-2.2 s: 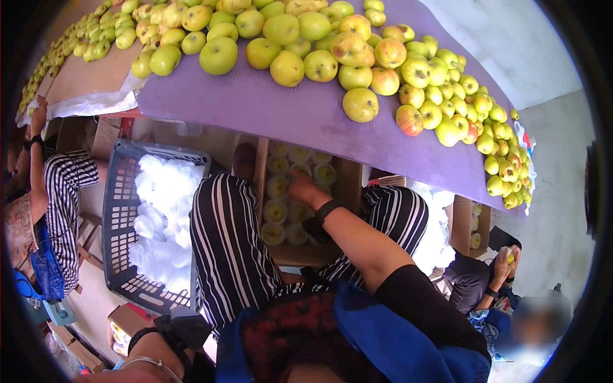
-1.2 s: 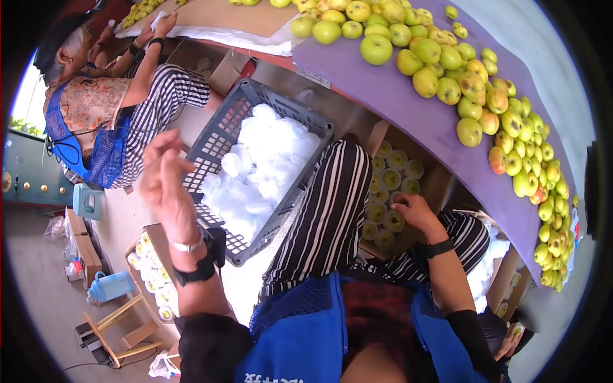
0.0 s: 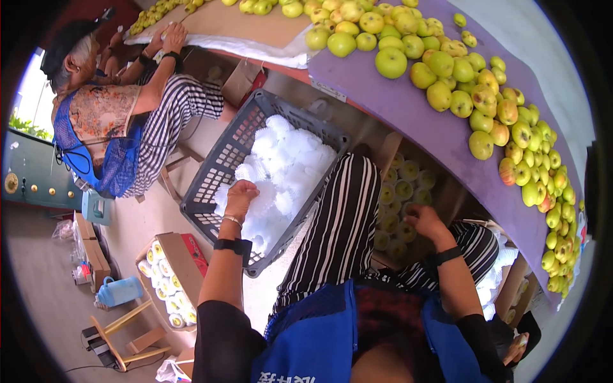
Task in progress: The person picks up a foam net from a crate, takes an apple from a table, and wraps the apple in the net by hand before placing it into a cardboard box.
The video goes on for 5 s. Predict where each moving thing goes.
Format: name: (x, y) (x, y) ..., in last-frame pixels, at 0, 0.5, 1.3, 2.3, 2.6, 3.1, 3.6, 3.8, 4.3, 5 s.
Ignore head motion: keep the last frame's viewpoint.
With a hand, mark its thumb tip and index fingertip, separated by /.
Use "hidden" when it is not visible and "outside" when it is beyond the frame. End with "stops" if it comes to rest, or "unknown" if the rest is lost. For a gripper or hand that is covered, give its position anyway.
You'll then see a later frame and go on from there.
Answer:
white foam net: (261, 196) (430, 205) (428, 217) (426, 213) (419, 209) (424, 203) (407, 212) (405, 215) hidden hidden
left hand: (257, 191)/(257, 190) (426, 206)/(425, 189) (408, 209)/(415, 203) (416, 216)/(417, 203) (408, 204)/(407, 200) (419, 212)/(417, 198) (419, 211)/(419, 202) (419, 203)/(417, 205) (421, 204)/(413, 222) (434, 232)/(420, 239)
right hand: (407, 219)/(409, 210) (445, 221)/(442, 211) (446, 219)/(443, 209) (436, 209)/(432, 206) (436, 210)/(447, 200) (414, 221)/(415, 206) (394, 234)/(392, 225) (396, 233)/(392, 227) (383, 224)/(387, 219) (377, 221)/(375, 223)

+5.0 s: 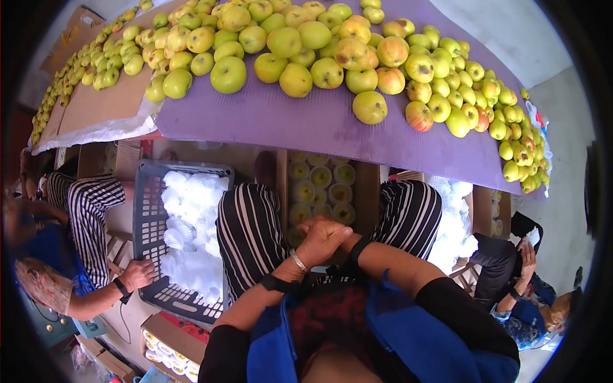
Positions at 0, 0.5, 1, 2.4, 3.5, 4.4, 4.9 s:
yellow-green apple: (370, 107) (370, 107) (370, 107) (368, 104) (325, 217) (336, 205) (326, 212)
white foam net: hidden (323, 206) (316, 215) (324, 217) (308, 211) (328, 204) (328, 208)
left hand: (349, 231)/(339, 243) (300, 202)/(313, 198) (311, 211)/(308, 212) (317, 213)/(314, 208) (314, 208)/(311, 208) (327, 219)/(323, 214) (327, 216)/(318, 202)
right hand: (298, 231)/(299, 233) (316, 222)/(316, 215) (342, 216)/(350, 203) (363, 114)/(394, 97) (339, 218)/(324, 214) (331, 219)/(343, 196) (333, 228)/(337, 199)

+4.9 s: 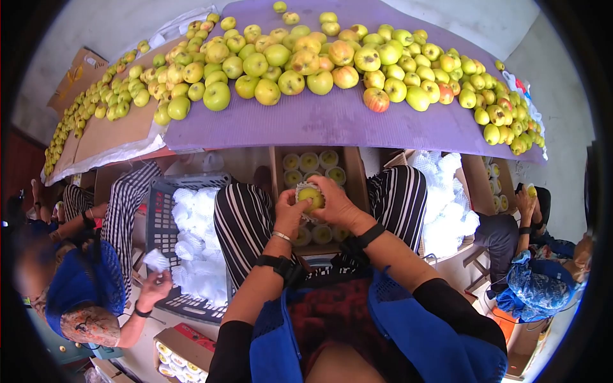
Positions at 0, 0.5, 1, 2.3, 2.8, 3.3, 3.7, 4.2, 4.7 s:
white foam net: (307, 191) (307, 188) (306, 184) (310, 193) (312, 194) (312, 198) (302, 187) (302, 195) (309, 203)
left hand: (308, 200)/(300, 189) (306, 196)/(296, 183) (301, 196)/(292, 182) (299, 195)/(297, 182) (299, 195)/(297, 182) (311, 198)/(305, 188) (291, 193)/(298, 183) (283, 191)/(296, 181) (288, 188)/(309, 184)
right hand: (313, 207)/(312, 180) (323, 188)/(321, 181) (318, 198)/(315, 186) (328, 179)/(331, 178) (324, 186)/(323, 185) (323, 186)/(321, 177) (304, 208)/(300, 201) (320, 193)/(324, 183) (325, 181)/(324, 182)

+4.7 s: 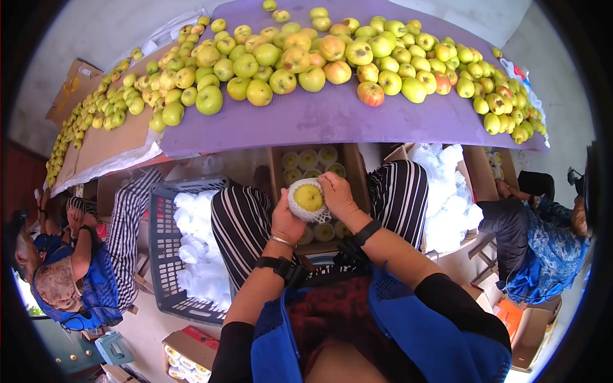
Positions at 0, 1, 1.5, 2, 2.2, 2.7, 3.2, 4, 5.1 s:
yellow-green apple: (307, 198) (305, 208) (314, 197) (319, 163) (321, 164) hidden hidden hidden hidden
white foam net: (306, 202) (300, 211) (311, 199) (317, 163) (319, 165) hidden hidden hidden hidden
left hand: (285, 188)/(305, 183) (286, 192)/(306, 189) (279, 195)/(296, 202) (334, 217)/(331, 218) (328, 217)/(325, 213) (316, 204)/(307, 194) (310, 208)/(297, 194) (310, 208)/(299, 193) (294, 181)/(293, 183)
right hand: (321, 179)/(321, 181) (317, 195)/(312, 178) (318, 200)/(311, 184) (317, 160)/(322, 157) (319, 158)/(327, 151) (313, 161)/(317, 157) (297, 175)/(301, 172) (306, 177)/(307, 174) (301, 174)/(302, 173)

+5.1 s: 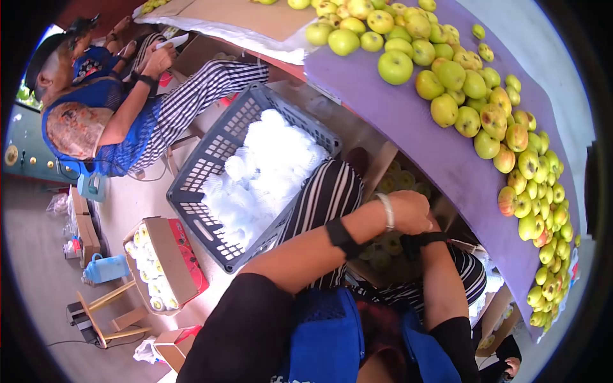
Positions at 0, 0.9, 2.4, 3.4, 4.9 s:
white foam net: hidden (241, 197) (409, 229) (406, 228) (406, 225)
left hand: (418, 224)/(411, 220) (245, 193)/(241, 193) (405, 223)/(404, 218) (404, 233)/(407, 212) (404, 220)/(409, 216)
right hand: (403, 199)/(402, 197) (396, 237)/(398, 230) (414, 241)/(418, 228) (413, 238)/(414, 228) (410, 238)/(425, 220)

